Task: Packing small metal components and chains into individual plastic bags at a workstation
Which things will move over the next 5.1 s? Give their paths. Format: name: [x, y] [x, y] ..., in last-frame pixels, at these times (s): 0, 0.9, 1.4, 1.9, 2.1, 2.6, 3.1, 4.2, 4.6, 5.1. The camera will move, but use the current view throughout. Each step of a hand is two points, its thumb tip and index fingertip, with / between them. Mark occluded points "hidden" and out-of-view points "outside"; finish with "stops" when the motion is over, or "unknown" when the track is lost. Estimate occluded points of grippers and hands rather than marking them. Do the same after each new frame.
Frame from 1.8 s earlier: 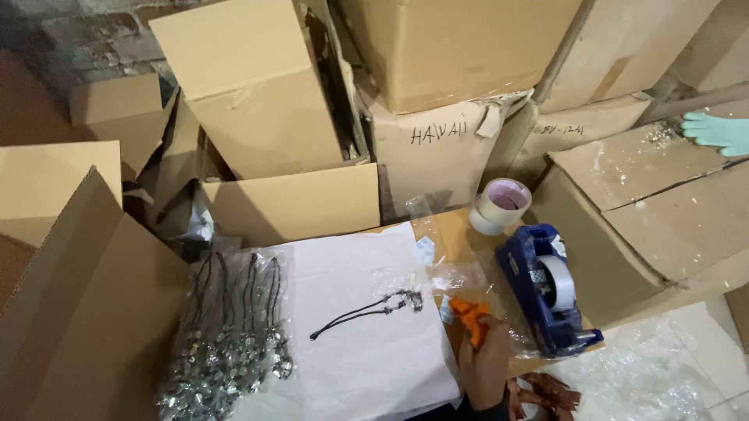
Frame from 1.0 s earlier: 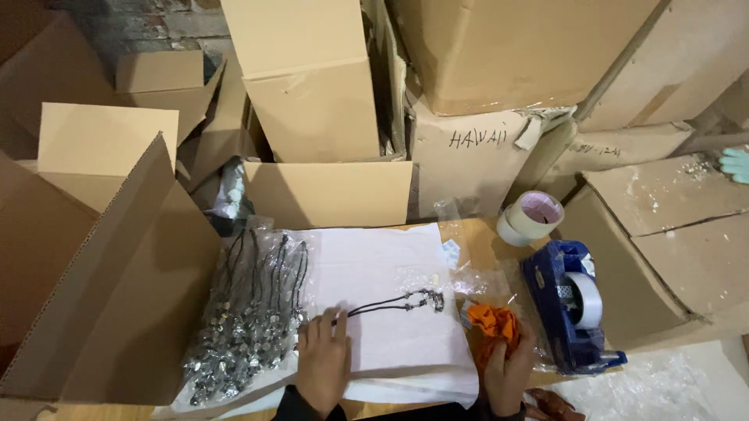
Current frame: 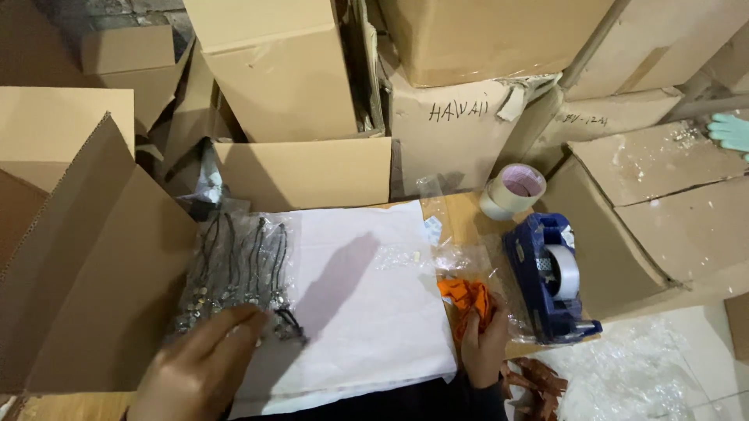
black cord necklace with metal beads: [284, 323] [375, 314] [366, 309] stops
orange cloth: [467, 301] [405, 311] [414, 307] stops
left hand: [241, 344]/[266, 316] [377, 324]/[371, 321] [361, 294]/[359, 288] [363, 300]/[359, 288] [360, 294]/[357, 289] [356, 291]/[353, 290] [352, 292]/[345, 299] [360, 295]/[341, 290] [358, 290]/[338, 277] [362, 287]/[363, 287]
right hand: [477, 312]/[491, 293] [396, 349]/[400, 299] [359, 299]/[358, 286] [369, 289]/[366, 287] [366, 290]/[364, 289] [359, 291]/[360, 292] [364, 290]/[361, 291] [365, 292]/[359, 287] [359, 296]/[358, 287] [367, 289]/[363, 284]

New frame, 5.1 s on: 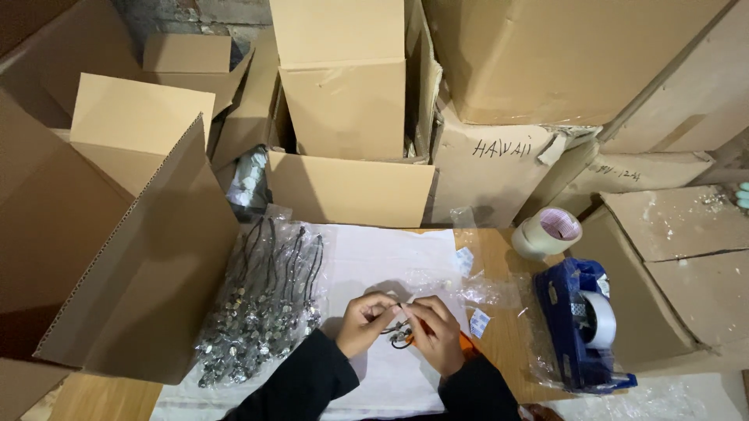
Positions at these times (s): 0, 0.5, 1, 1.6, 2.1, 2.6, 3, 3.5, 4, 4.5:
black cord necklace with metal beads: [399, 330] [394, 325] [398, 323] [382, 327] [379, 325] [379, 326] [377, 323] stops
orange cloth: [448, 338] [427, 338] [459, 300] [385, 293] [378, 295] [376, 292] [387, 292] [379, 298] [373, 292] [398, 280]
left hand: [399, 308]/[400, 309] [365, 282]/[368, 288] [373, 288]/[375, 290] [376, 289]/[375, 297] [376, 296]/[373, 300] [372, 294]/[376, 291] [373, 289]/[379, 289] [373, 291]/[379, 289] [367, 288]/[372, 295] [357, 277]/[365, 282]
right hand: [409, 311]/[405, 306] [419, 328]/[411, 311] [479, 320]/[470, 295] [385, 277]/[379, 277] [378, 280]/[366, 275] [376, 281]/[364, 275] [397, 272]/[392, 258] [382, 278]/[373, 274] [379, 281]/[371, 271] [408, 260]/[405, 253]

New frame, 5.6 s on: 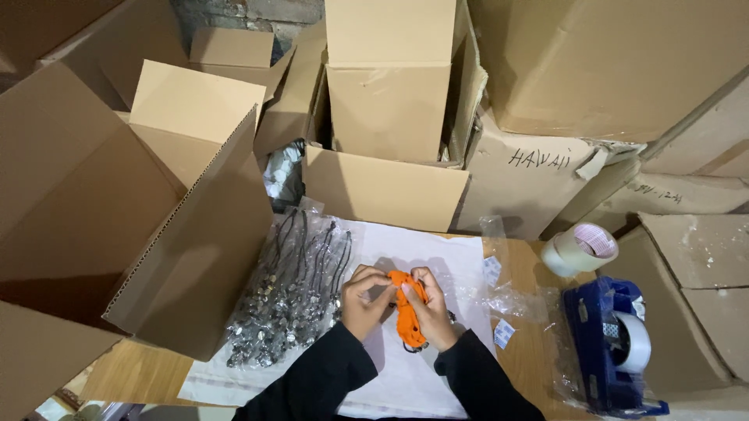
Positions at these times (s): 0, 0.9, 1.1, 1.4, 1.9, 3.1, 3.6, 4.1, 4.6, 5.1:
black cord necklace with metal beads: [410, 344] [407, 299] [407, 307] [408, 307] [405, 301] [402, 319] [405, 302] [405, 320] [401, 321] [395, 302]
orange cloth: [408, 309] [421, 299] [417, 303] [416, 295] [411, 301] [411, 296] [417, 291] [408, 293] stops
left hand: [395, 284]/[393, 286] [344, 257]/[344, 259] [346, 260]/[342, 258] [405, 288]/[395, 261] [384, 279]/[386, 274] [397, 285]/[398, 306] [395, 281]/[398, 295] [392, 280]/[395, 294] [377, 273]/[388, 287] [375, 270]/[385, 285]
right hand: [406, 284]/[414, 284] [419, 275]/[421, 275] [417, 279]/[412, 276] [418, 276]/[415, 266] [409, 281]/[404, 273] [411, 284]/[407, 276] [423, 274]/[416, 267] [411, 281]/[407, 275] [398, 289]/[394, 282] [398, 292]/[391, 277]

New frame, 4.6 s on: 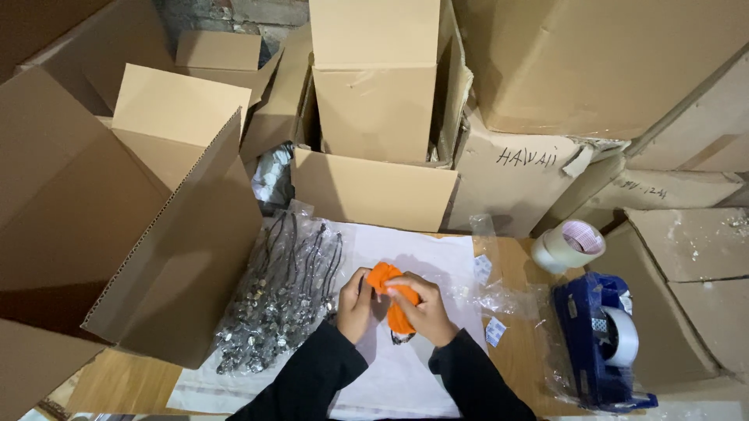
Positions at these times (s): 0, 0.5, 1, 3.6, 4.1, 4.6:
black cord necklace with metal beads: [392, 322] [386, 303] [382, 281] [396, 281] [398, 290] [397, 289]
orange cloth: [394, 296] [393, 294] [400, 285] [418, 271] [418, 277] [421, 280]
right hand: [389, 290]/[385, 282] [389, 292]/[382, 278] [398, 287]/[400, 265] [417, 265]/[418, 248] [417, 269]/[418, 254] [423, 269]/[427, 254]

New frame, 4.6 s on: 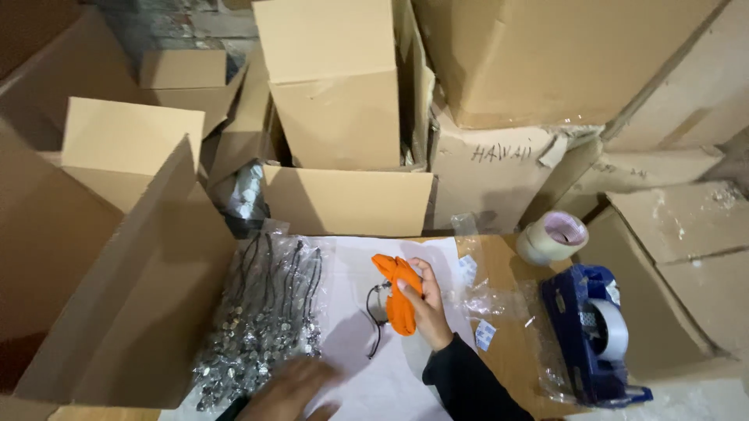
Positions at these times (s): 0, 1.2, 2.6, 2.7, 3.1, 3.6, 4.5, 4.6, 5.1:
black cord necklace with metal beads: [377, 304] [382, 291] [369, 287] [369, 288] [365, 293] [361, 292] [361, 291] [353, 289] [352, 289]
orange cloth: [400, 292] [394, 292] [386, 314] [387, 314] [386, 317] [378, 312] [387, 301] [388, 295] [383, 294]
left hand: [345, 386]/[346, 351] [368, 290]/[373, 292] [357, 286]/[364, 286] [360, 288]/[367, 289] [351, 284]/[359, 287] [345, 280]/[353, 282] [336, 283]/[344, 289] [352, 288]/[346, 285] [364, 289]/[347, 285]
right hand: [401, 282]/[405, 265] [397, 275]/[393, 272] [379, 292]/[368, 290] [384, 284]/[385, 298] [372, 306]/[368, 302] [369, 306]/[363, 296] [394, 280]/[391, 272] [395, 278]/[385, 270] [383, 284]/[377, 283]

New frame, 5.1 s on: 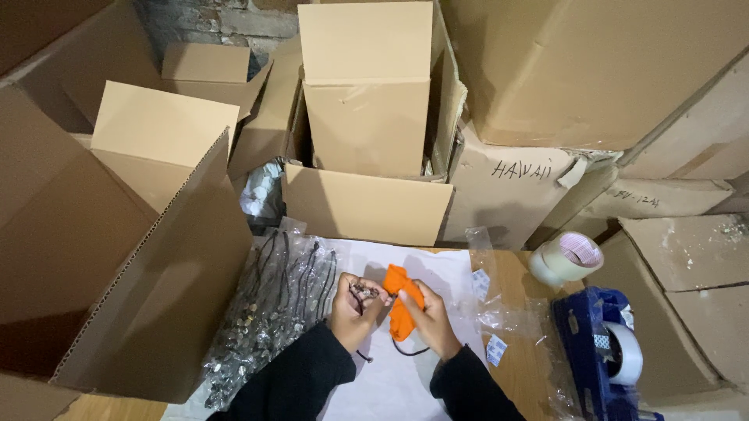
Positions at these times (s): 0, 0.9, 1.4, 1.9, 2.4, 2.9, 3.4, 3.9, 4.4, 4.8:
orange cloth: [403, 302] [401, 310] [400, 313] [395, 324] [403, 315] [406, 319] [400, 317] [403, 324] stops
left hand: [384, 296]/[367, 290] [388, 298]/[373, 292] [382, 294]/[367, 287] [377, 293]/[364, 286] [366, 287]/[355, 282] [391, 305]/[364, 287] [389, 299]/[367, 293] [390, 303]/[378, 299] [383, 299]/[370, 301] [383, 301]/[367, 306]
right hand: [403, 292]/[396, 291] [395, 297]/[390, 290] [391, 303]/[384, 292] [390, 300]/[380, 288] [384, 313]/[382, 293] [401, 304]/[386, 288] [399, 297]/[390, 297] [404, 294]/[401, 306] [397, 303]/[397, 311] [396, 307]/[391, 312]

